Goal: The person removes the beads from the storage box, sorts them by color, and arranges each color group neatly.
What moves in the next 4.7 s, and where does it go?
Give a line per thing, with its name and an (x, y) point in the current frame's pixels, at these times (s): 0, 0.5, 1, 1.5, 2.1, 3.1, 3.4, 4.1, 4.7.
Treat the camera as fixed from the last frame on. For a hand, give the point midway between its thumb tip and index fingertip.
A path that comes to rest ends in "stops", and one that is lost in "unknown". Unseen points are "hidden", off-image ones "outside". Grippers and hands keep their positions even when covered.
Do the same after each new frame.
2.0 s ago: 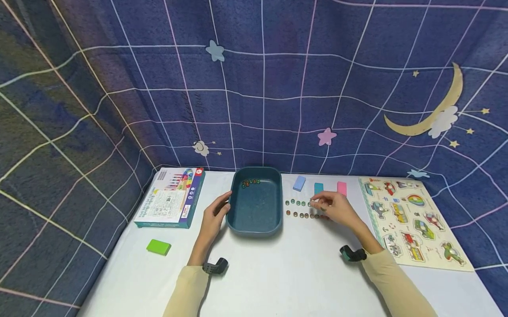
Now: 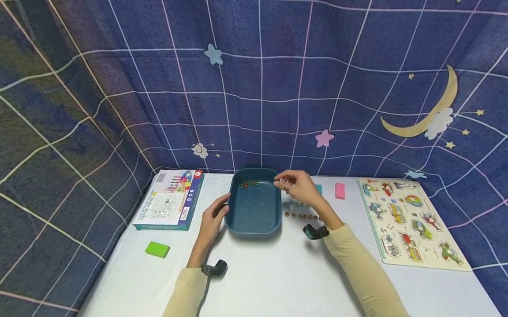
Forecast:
green glass bead: hidden hidden (241, 188) (253, 178) (320, 206) stops
right hand: (270, 182) (239, 183) (236, 190) (250, 178) (314, 204) (301, 190) (264, 178) (241, 186) (243, 177)

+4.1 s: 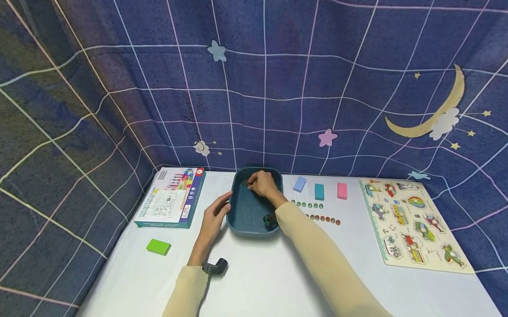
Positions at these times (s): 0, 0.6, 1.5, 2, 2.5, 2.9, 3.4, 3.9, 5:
red glass bead: (248, 186) (249, 178) (341, 219) (343, 223) stops
red glass bead: hidden hidden hidden hidden hidden hidden hidden (243, 187) (307, 193)
right hand: (243, 184) (245, 176) (334, 215) (337, 223) (338, 220) (308, 191) (244, 176) (237, 188) (300, 192)

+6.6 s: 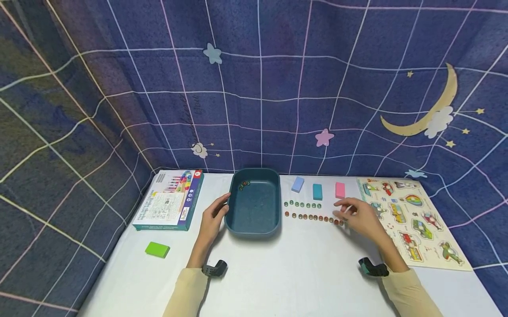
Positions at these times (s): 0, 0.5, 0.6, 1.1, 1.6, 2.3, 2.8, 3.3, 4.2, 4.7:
red glass bead: hidden hidden hidden hidden (241, 187) (274, 181) (333, 209) (352, 222) stops
right hand: (328, 208) (257, 181) (249, 179) (237, 186) (236, 188) (269, 180) (326, 207) (347, 222) (333, 208) (255, 179)

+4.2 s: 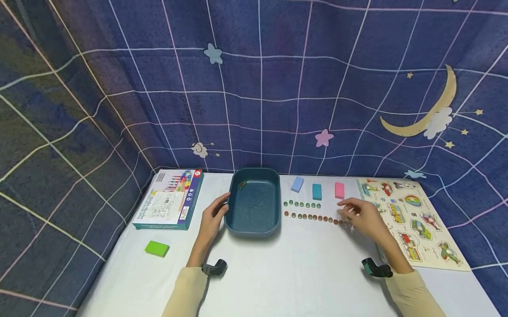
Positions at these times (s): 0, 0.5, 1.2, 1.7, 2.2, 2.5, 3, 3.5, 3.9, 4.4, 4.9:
green glass bead: hidden hidden (241, 187) (245, 180) (301, 193) (325, 204) stops
right hand: (332, 208) (255, 179) (235, 189) (241, 180) (295, 193) (321, 204) (319, 206) (320, 201) (280, 176) (240, 181) (236, 188)

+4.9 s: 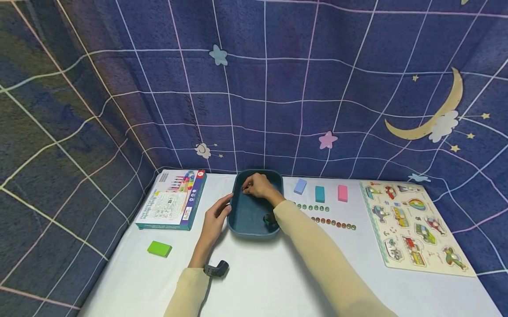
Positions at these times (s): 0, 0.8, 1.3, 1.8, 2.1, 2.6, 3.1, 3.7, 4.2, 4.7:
red glass bead: (244, 189) (281, 185) (348, 218) (360, 227) stops
right hand: (239, 189) (276, 184) (340, 214) (355, 226) (353, 228) (352, 226) (297, 192) (243, 182) (240, 186) (248, 180)

